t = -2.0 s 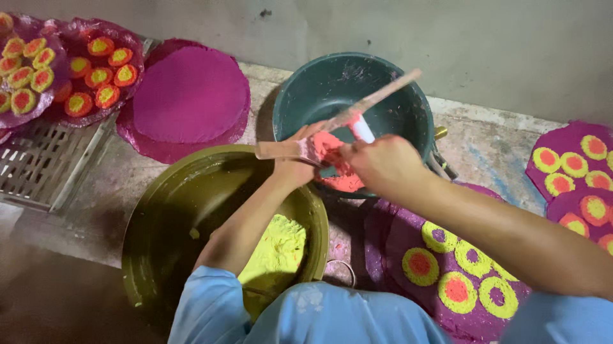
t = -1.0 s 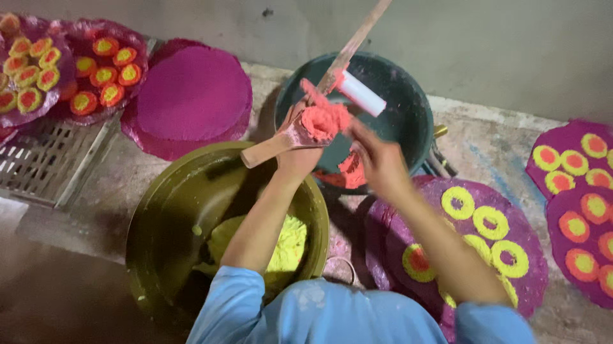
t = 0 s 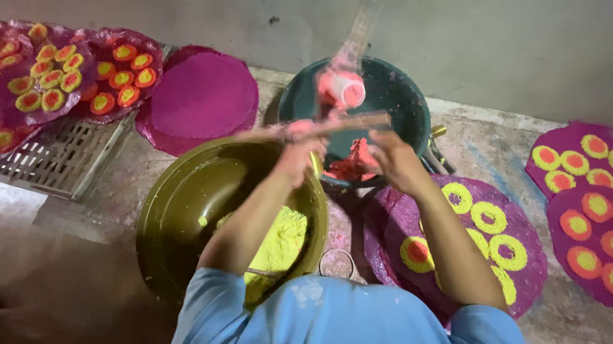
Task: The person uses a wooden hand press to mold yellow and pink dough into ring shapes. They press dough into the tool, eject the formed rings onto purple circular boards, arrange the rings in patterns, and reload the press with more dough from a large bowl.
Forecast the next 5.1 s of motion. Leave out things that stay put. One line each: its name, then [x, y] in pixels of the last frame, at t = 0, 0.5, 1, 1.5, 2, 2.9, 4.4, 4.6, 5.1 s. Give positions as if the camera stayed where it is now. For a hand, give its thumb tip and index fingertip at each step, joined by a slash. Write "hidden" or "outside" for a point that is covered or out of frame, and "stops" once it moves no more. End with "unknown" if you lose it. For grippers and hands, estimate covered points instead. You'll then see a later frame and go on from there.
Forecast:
wooden hand press with brass nozzle: [321, 117] [408, 256] [462, 280] [595, 267] [545, 277] [491, 292] [530, 282] [523, 268] [497, 249]
thin spatula with pink dough on it: [356, 167] [381, 167] stops
purple round mat with yellow dough rings: [466, 244] [466, 244] [466, 244] [456, 245] [440, 252] [445, 254] stops
left hand: [327, 141]/[333, 136] [396, 269]/[391, 242] [442, 275]/[444, 247] [405, 281]/[383, 251] [394, 215]/[376, 189] [427, 225]/[449, 226] [480, 206]/[500, 219] [463, 194]/[490, 210] [440, 181]/[456, 191]
right hand: [362, 148]/[365, 129] [476, 293]/[533, 285] outside/[530, 282] outside/[565, 293] outside/[526, 306] [547, 336]/[514, 343] [577, 321]/[544, 334] [566, 292]/[530, 305] [536, 275]/[524, 300]

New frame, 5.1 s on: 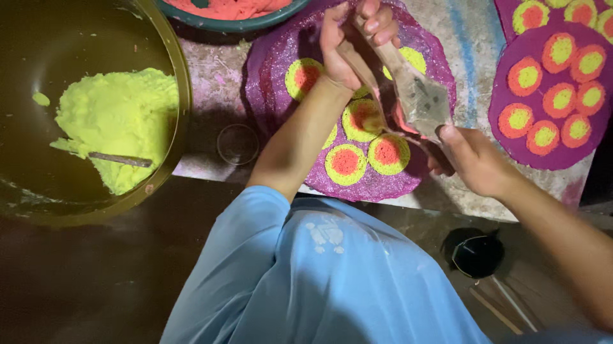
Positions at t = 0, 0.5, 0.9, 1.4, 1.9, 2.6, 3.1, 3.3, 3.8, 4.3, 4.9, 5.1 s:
wooden hand press with brass nozzle: [410, 100] [414, 60] [398, 51] [440, 52] [436, 49] [435, 97] [465, 34] outside outside outside stops
left hand: outside/[365, 11] outside outside outside outside outside/[411, 13] outside [272, 58]/[279, 44] [280, 102]/[272, 79] [282, 106]/[285, 86] [285, 93]/[287, 67] [285, 96]/[293, 63]
right hand: [447, 129]/[431, 156] [457, 77]/[435, 101] [430, 75]/[425, 109] [497, 70]/[464, 104] [471, 71]/[459, 97] [470, 127]/[460, 148] [500, 82]/[460, 81] outside/[499, 13] [447, 26]/[476, 5] [436, 113]/[448, 107] [436, 108]/[446, 106] [444, 109]/[450, 106]

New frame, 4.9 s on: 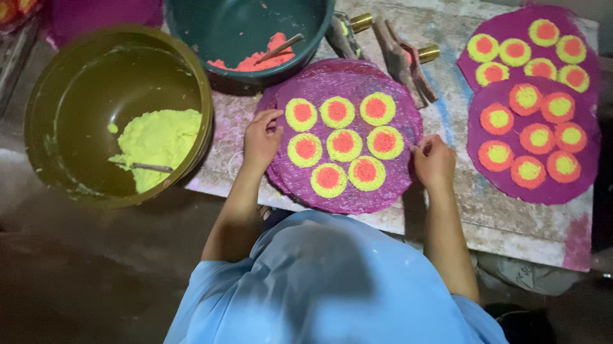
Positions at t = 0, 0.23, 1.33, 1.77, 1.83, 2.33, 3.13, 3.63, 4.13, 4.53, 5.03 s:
wooden hand press with brass nozzle: [404, 59] [404, 59] [404, 59] [402, 54] [401, 55] [463, 60] [396, 109] [293, 205] [217, 119] [232, 45] [192, 37]
thin spatula with pink dough on it: [279, 49] [279, 49] [279, 49] [279, 49] [279, 49] [279, 49] [279, 49] [279, 49] [279, 49] [279, 49] [260, 29]
purple round mat with yellow dough rings: [343, 140] [339, 141] [506, 187] [526, 173] stops
thin white guide ring: [244, 167] [244, 167] [244, 167] [244, 167] [244, 167] [244, 167] [312, 146] [318, 139] stops
purple round mesh mat: hidden hidden [351, 150] [346, 137] [347, 136] [354, 134] [339, 123] stops
left hand: [283, 125]/[284, 105] [282, 126]/[287, 101] [464, 133]/[486, 115] [293, 170]/[244, 145] [297, 173]/[259, 150] [277, 145]/[269, 136] [301, 160]/[305, 146] [266, 208]/[294, 175] [166, 118]/[180, 117] [208, 80]/[219, 80] [175, 65]/[185, 63]
right hand: [412, 141]/[420, 139] [416, 138]/[420, 136] [559, 188]/[581, 184] [405, 81]/[432, 45] [400, 82]/[422, 53] [441, 95]/[458, 83] [415, 141]/[383, 144] [319, 193]/[325, 148] [298, 147]/[308, 131] outside [281, 27]/[280, 30]

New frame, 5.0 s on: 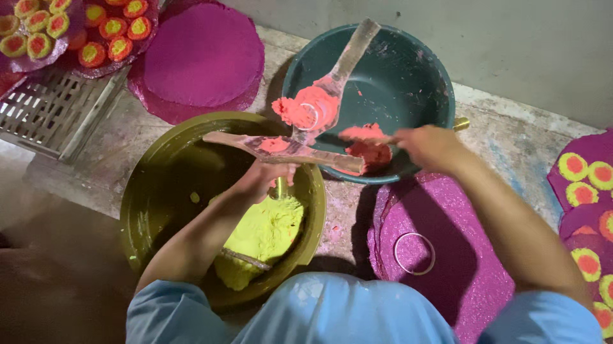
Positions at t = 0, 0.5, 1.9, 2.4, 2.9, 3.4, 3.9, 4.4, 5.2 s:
wooden hand press with brass nozzle: [302, 134] [320, 141] [355, 125] [346, 122] [335, 117] [320, 96] [313, 104] [338, 159] [329, 120]
thin spatula with pink dough on it: [374, 140] [406, 120] [402, 122] [396, 112] [430, 99] [396, 132] [381, 147] [359, 174] [350, 176]
left hand: [290, 170]/[297, 165] [304, 174]/[307, 171] [367, 148]/[339, 90] [357, 149]/[329, 91] [339, 147]/[338, 130] [330, 118]/[330, 118] [319, 124]/[309, 89] [340, 173]/[340, 152] [332, 138]/[331, 109]
right hand: [402, 147]/[395, 144] [446, 147]/[440, 125] [426, 156]/[415, 130] [420, 135]/[418, 114] [448, 136]/[448, 112] [413, 146]/[412, 129] [414, 155]/[404, 147] [394, 200]/[383, 182] [368, 195]/[365, 173]

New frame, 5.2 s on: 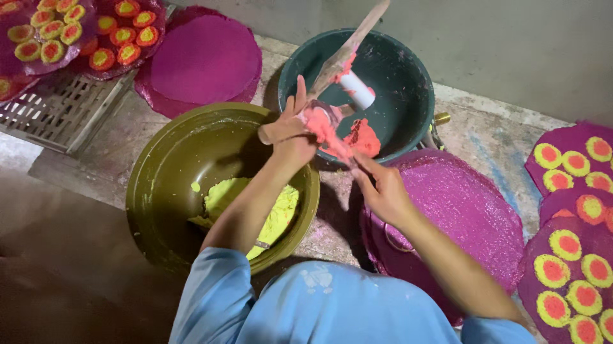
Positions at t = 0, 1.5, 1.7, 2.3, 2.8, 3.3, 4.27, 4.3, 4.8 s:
wooden hand press with brass nozzle: [321, 103] [339, 153] [340, 148] [323, 135] [344, 126] [418, 238] [468, 277] [468, 275] [523, 262]
thin spatula with pink dough on it: [340, 151] [399, 146] [382, 132] [342, 141] [338, 138] stops
left hand: [324, 124]/[322, 97] [340, 182]/[352, 151] [340, 163]/[350, 139] [324, 141]/[326, 121] [329, 168]/[336, 168] [379, 206]/[387, 217] [390, 201]/[445, 184] [387, 194]/[442, 183] [394, 266]/[413, 254]
right hand: [357, 169]/[354, 151] [459, 144]/[453, 136] [429, 127]/[428, 120] [365, 152]/[362, 140] [378, 127]/[379, 83] [480, 261]/[491, 215] [538, 305]/[474, 299] [539, 308]/[475, 301] [570, 312]/[499, 289]

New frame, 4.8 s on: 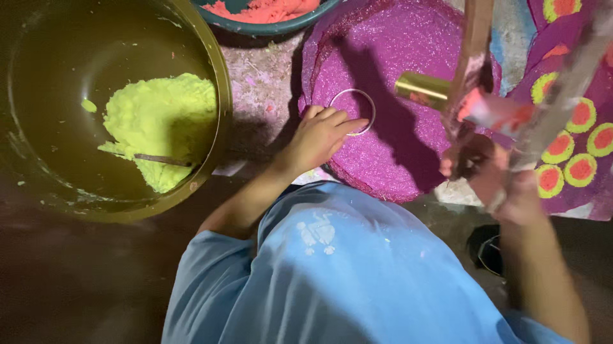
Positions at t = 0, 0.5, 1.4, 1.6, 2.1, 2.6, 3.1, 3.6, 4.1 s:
wooden hand press with brass nozzle: [488, 110] [406, 49] [410, 94] [456, 116] [483, 130] [517, 137] [399, 140] [411, 120] [374, 114]
thin white guide ring: [351, 112] [319, 121] [329, 115] [344, 113] [348, 115] [358, 106] [351, 128] [351, 128] hidden
left hand: [345, 142]/[365, 125] [302, 131]/[316, 118] [322, 146]/[314, 133] [354, 140]/[358, 123] [271, 110]/[268, 104] [349, 107]/[347, 99] [316, 71]/[358, 46] [317, 63]/[338, 27] [283, 43]/[306, 38]
right hand: [530, 160]/[457, 146] [395, 114]/[433, 67] [407, 147]/[453, 103] [440, 170]/[491, 142] [465, 190]/[500, 158] [496, 212]/[491, 159] [455, 187]/[415, 176] [460, 137]/[432, 161] [415, 131]/[410, 170]

